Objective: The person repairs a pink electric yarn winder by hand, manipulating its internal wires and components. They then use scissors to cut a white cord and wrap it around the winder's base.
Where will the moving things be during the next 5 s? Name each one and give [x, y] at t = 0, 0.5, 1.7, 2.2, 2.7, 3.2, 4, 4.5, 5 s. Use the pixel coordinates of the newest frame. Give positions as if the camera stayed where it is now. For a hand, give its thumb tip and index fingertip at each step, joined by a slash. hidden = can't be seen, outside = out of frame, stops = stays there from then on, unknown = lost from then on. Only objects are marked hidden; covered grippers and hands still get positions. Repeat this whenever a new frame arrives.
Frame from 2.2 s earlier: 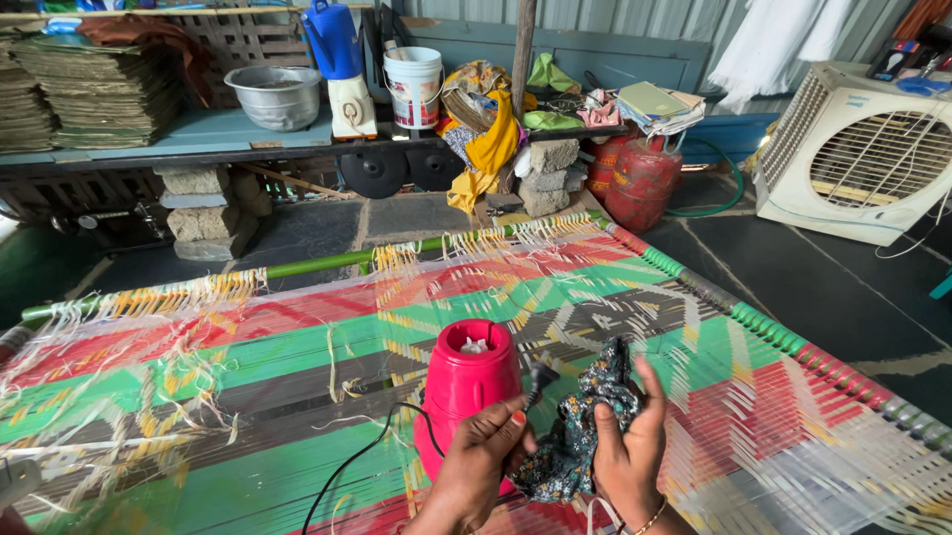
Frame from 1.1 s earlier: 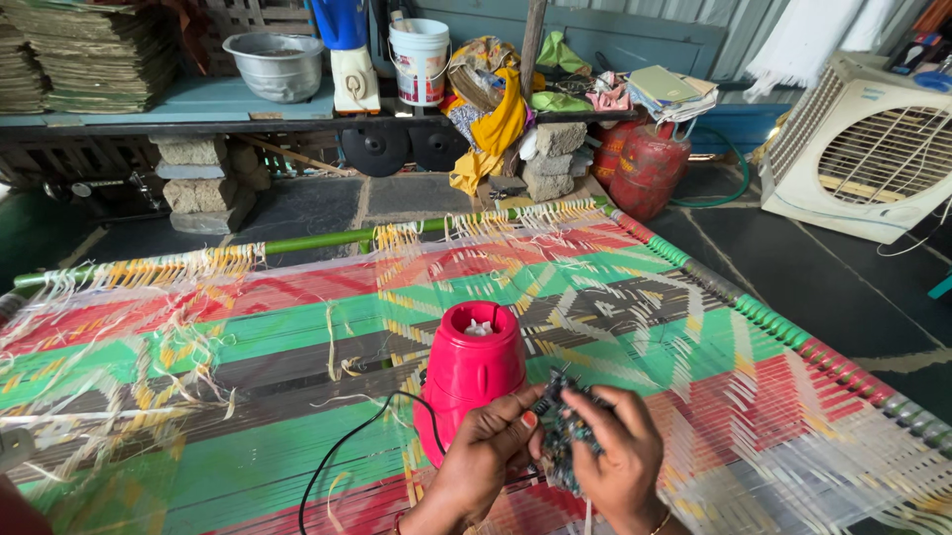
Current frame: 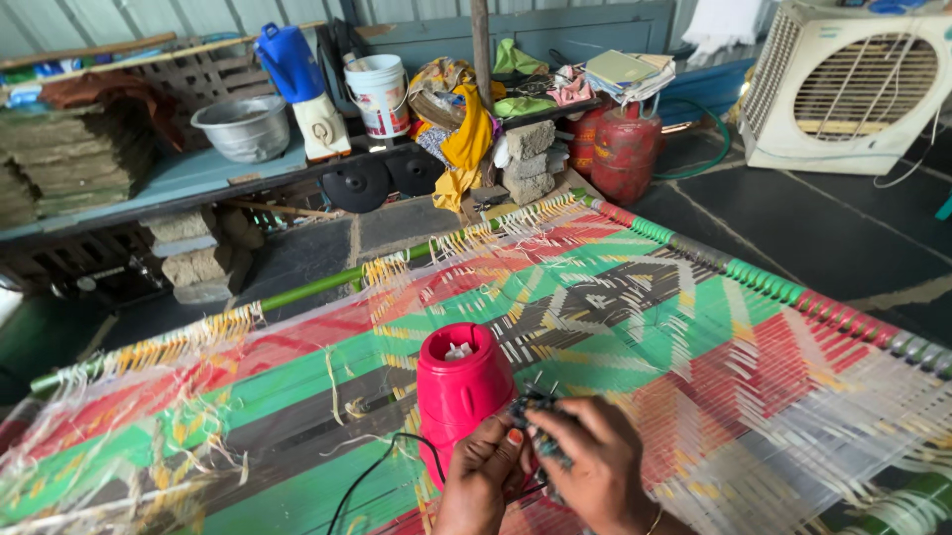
dark floral cloth: [547, 443] [553, 433] [604, 411] [563, 451] [593, 461] [571, 446] [555, 450] [565, 447] [564, 440]
black power cord with plug: [530, 401] [515, 403] [499, 392] [521, 400] [517, 401] [527, 404] [534, 402] [529, 417] [524, 415]
left hand: [518, 427]/[529, 438] [508, 438]/[514, 407] [498, 428]/[497, 410] [514, 437]/[518, 418] [512, 437]/[513, 411] [521, 444]/[514, 416] [526, 448]/[518, 414] [531, 455]/[529, 443] [523, 440]/[524, 411]
right hand: [546, 450]/[535, 410] [546, 441]/[540, 401] [590, 398]/[590, 361] [546, 452]/[538, 422] [581, 402]/[582, 378] [569, 447]/[545, 417] [566, 461]/[537, 425] [573, 458]/[542, 423] [576, 449]/[547, 419]

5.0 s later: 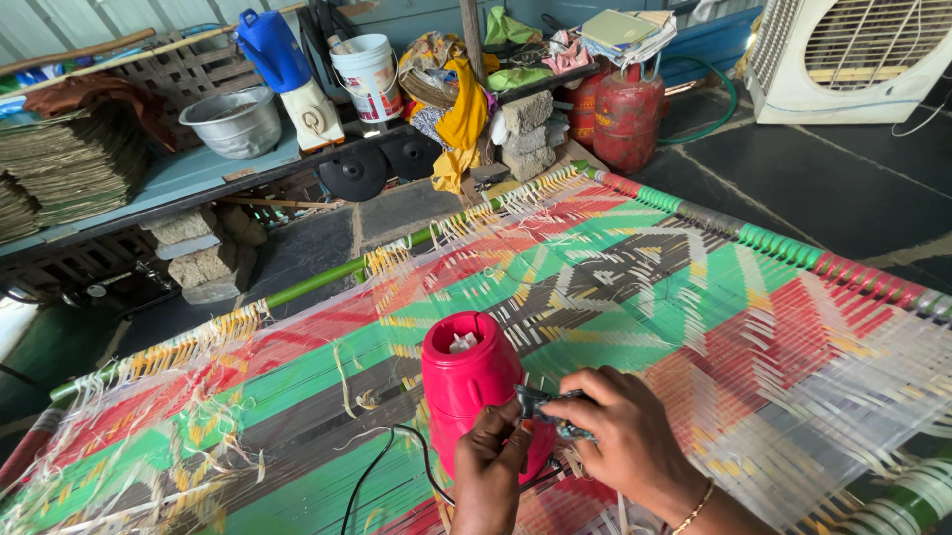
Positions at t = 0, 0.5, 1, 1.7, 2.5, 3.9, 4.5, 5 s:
dark floral cloth: [571, 427] [568, 417] [586, 420] [586, 436] [578, 440] [577, 446] [581, 448] [603, 446]
left hand: [530, 426]/[530, 397] [522, 426]/[522, 402] [518, 420]/[513, 401] [523, 424]/[522, 405] [532, 435]/[531, 404] [541, 439]/[542, 422] [527, 429]/[515, 428] [528, 426]/[521, 421]
right hand: [584, 435]/[551, 407] [586, 429]/[551, 400] [595, 421]/[559, 392] [560, 412]/[560, 373] [550, 427]/[574, 409] [582, 427]/[567, 410] [558, 436]/[553, 409] [577, 434]/[564, 411]

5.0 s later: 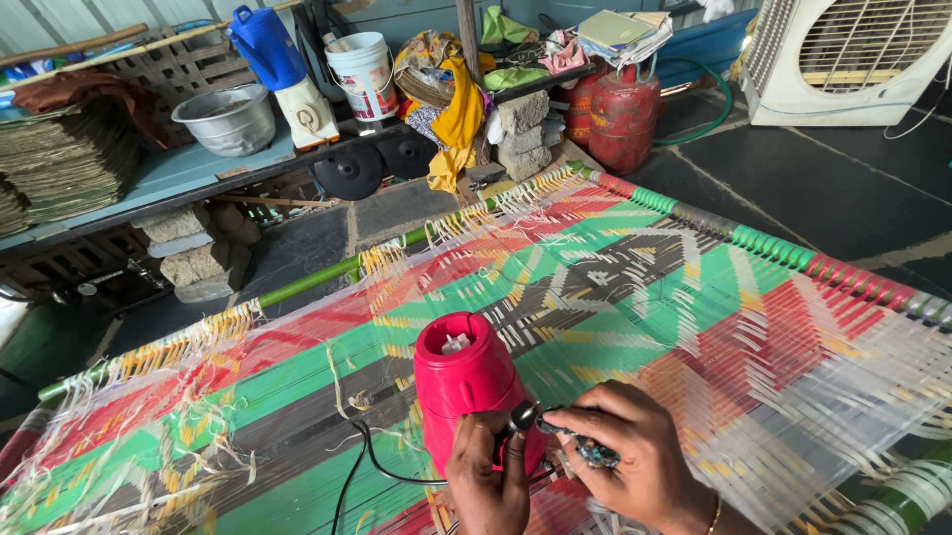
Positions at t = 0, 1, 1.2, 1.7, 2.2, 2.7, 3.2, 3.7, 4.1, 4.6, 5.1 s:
dark floral cloth: [592, 449] [584, 454] [580, 442] [582, 456] [593, 466] [571, 459] [572, 455] [590, 466] [568, 462] [579, 451] [603, 444]
right hand: [567, 437]/[553, 414] [558, 426]/[545, 398] [551, 431]/[550, 410] [549, 444]/[547, 429] [562, 443]/[552, 429] [550, 441]/[541, 421] [553, 438]/[549, 419] [565, 426]/[565, 414] [543, 439]/[542, 426] [545, 429]/[544, 416] [571, 404]/[566, 379]

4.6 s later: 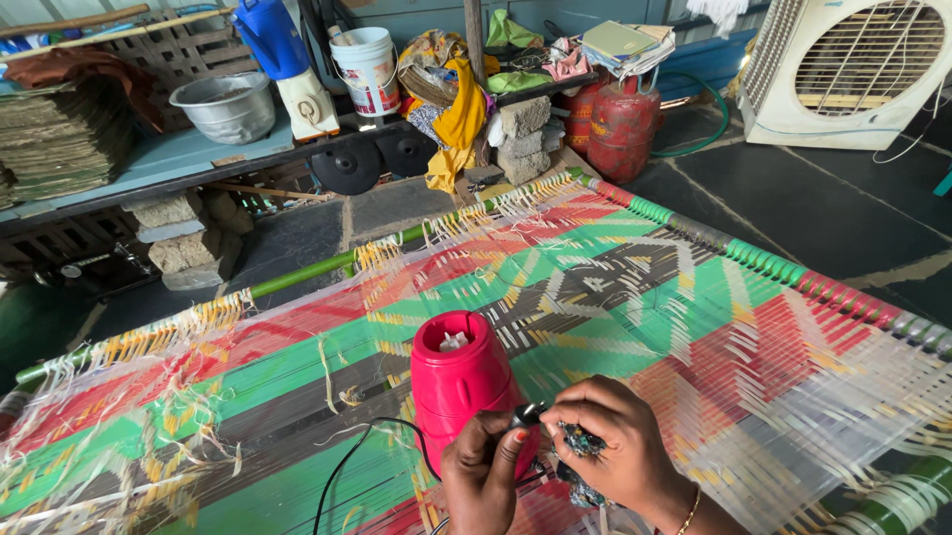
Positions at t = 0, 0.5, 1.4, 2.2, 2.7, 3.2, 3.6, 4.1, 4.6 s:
dark floral cloth: [582, 449] [603, 443] [612, 487] [589, 480] [581, 464] [566, 477] [566, 470] [572, 465] [580, 487]
black power cord with plug: [527, 415] [527, 426] [552, 460] [541, 449] [524, 429] [520, 419] [534, 423] [529, 422] [522, 425]
left hand: [522, 433]/[518, 426] [512, 437]/[523, 426] [538, 463]/[548, 459] [529, 457]/[535, 453] [515, 440]/[515, 429] [516, 432]/[509, 423] [529, 438]/[516, 426] [525, 435]/[512, 420] [520, 435]/[509, 420]
right hand: [548, 427]/[548, 414] [573, 404]/[568, 379] [571, 455]/[572, 451] [561, 441]/[559, 433] [566, 406]/[560, 401] [543, 438]/[547, 440] [554, 418]/[559, 412] [548, 434]/[549, 422] [569, 421]/[567, 409]

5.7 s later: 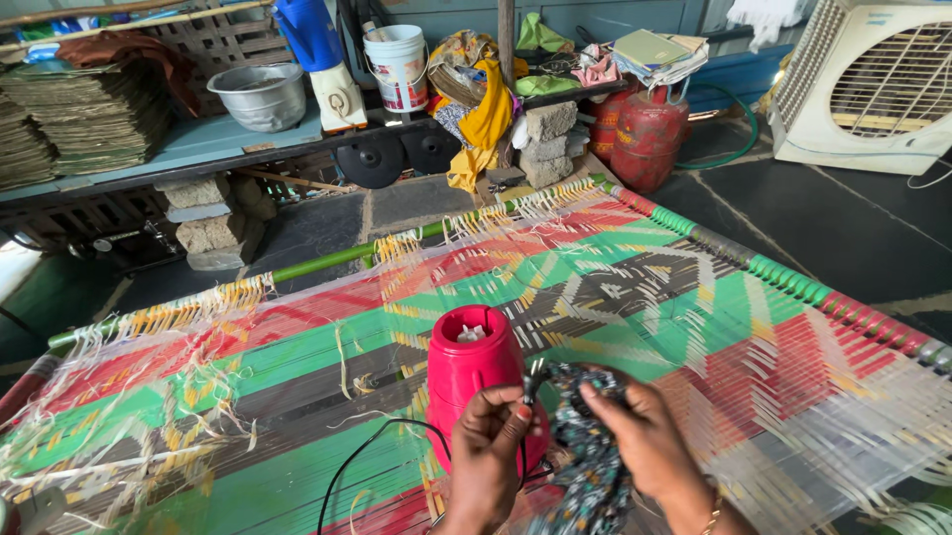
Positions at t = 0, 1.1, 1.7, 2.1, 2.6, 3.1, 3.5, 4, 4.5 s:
dark floral cloth: [586, 443] [595, 426] [603, 426] [623, 432] [651, 434] [641, 448] [646, 447] [647, 409] [607, 426]
black power cord with plug: [531, 389] [539, 348] [479, 275] [385, 235] [241, 291] [545, 410] [441, 378] [222, 335] [479, 376]
left hand: [524, 409]/[523, 397] [537, 371]/[529, 343] [468, 281]/[462, 265] [378, 244]/[367, 228] [211, 258]/[218, 260] [532, 401]/[554, 341] [438, 370]/[453, 355] [254, 317]/[240, 319] [497, 366]/[499, 332]
right hand: [587, 391]/[569, 382] [558, 361]/[540, 366] [548, 357]/[545, 368] [568, 351]/[573, 369] [586, 375]/[595, 387] [569, 383]/[557, 379] [568, 386]/[570, 388] [586, 349]/[598, 357] [536, 374]/[543, 381]

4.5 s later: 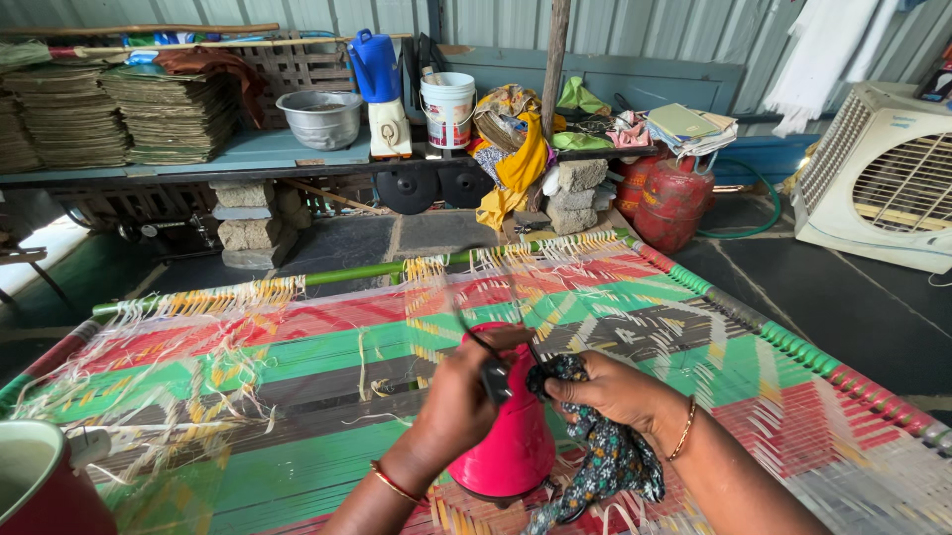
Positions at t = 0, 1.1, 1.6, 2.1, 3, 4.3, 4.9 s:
dark floral cloth: [607, 446] [570, 510] [556, 528] [569, 520] outside [557, 525] [557, 525]
black power cord with plug: [495, 380] [406, 379] [312, 380] [302, 382] [491, 393] [530, 369] [521, 449]
left hand: [514, 371]/[520, 340] [423, 358]/[409, 352] [333, 349]/[325, 348] [332, 362]/[322, 364] [519, 393]/[517, 383] [451, 376]/[376, 288] [527, 409]/[543, 396]
right hand: [547, 388]/[551, 398] [537, 434]/[543, 408] [524, 468]/[537, 444] [558, 446]/[564, 432] outside [578, 362]/[573, 353] [537, 370]/[520, 353]

